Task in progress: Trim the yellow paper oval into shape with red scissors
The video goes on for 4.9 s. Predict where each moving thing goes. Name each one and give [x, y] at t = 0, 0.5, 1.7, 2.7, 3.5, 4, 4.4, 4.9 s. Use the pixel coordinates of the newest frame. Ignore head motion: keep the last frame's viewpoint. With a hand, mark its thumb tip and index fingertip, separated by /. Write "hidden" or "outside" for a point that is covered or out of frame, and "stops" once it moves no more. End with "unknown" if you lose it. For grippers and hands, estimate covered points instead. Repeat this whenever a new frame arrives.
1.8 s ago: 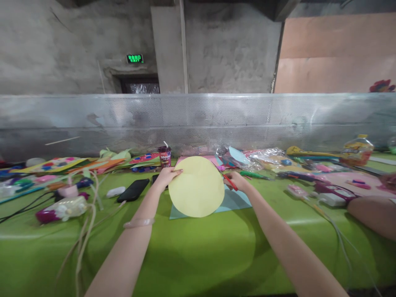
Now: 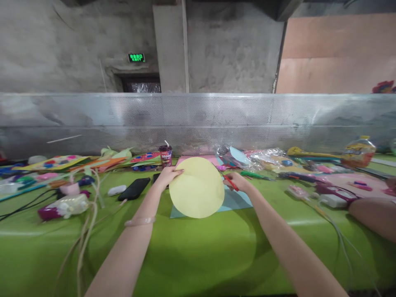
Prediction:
yellow paper oval: [197, 187] [197, 186] [197, 187] [200, 193] [206, 181] [200, 179] [204, 173] [197, 168]
red scissors: [230, 181] [230, 182] [229, 182] [230, 172] [235, 167] [230, 170] [234, 167] [231, 171]
right hand: [224, 182]/[227, 185] [224, 182]/[227, 186] [224, 182]/[228, 187] [224, 169]/[226, 177] [226, 166]/[228, 170] [223, 170]/[224, 174] [226, 167]/[228, 170] [226, 171]/[229, 177]

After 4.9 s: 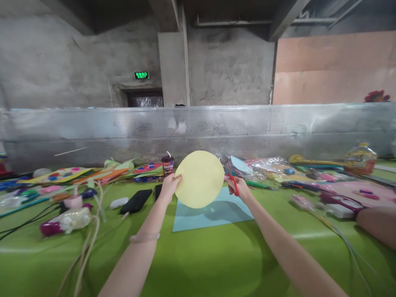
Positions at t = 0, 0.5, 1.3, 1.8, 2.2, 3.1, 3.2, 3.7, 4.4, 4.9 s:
yellow paper oval: [199, 179] [200, 178] [200, 179] [200, 179] [200, 179] [198, 179] [198, 179] [199, 180] [206, 202] [203, 188]
left hand: [184, 175]/[183, 175] [184, 175]/[183, 175] [184, 175]/[184, 175] [185, 176]/[184, 175] [184, 175]/[184, 175] [183, 175]/[182, 175] [183, 175]/[182, 175] [184, 175]/[183, 176] [193, 184]/[194, 183] [186, 176]/[186, 177]
right hand: [228, 181]/[231, 187] [225, 186]/[227, 193] [224, 185]/[227, 192] [225, 186]/[227, 192] [226, 186]/[228, 192] [226, 185]/[229, 191] [227, 183]/[230, 190] [225, 185]/[229, 192] [229, 176]/[229, 179] [233, 175]/[236, 181]

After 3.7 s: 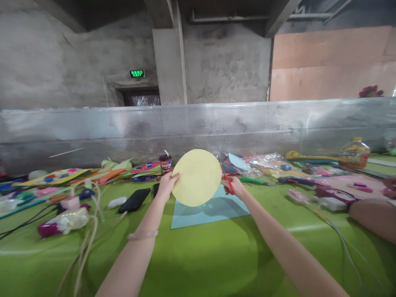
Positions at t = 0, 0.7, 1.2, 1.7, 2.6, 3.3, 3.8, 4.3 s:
yellow paper oval: [197, 177] [204, 198] [201, 186] [197, 180] stops
red scissors: [227, 181] [234, 174] [236, 174] [230, 181] stops
left hand: [181, 173]/[180, 174] [191, 182]/[192, 180] [183, 174]/[184, 175] [177, 171]/[179, 172] stops
right hand: [222, 182]/[227, 188] [225, 172]/[225, 175] [230, 172]/[233, 177] [225, 182]/[229, 185] stops

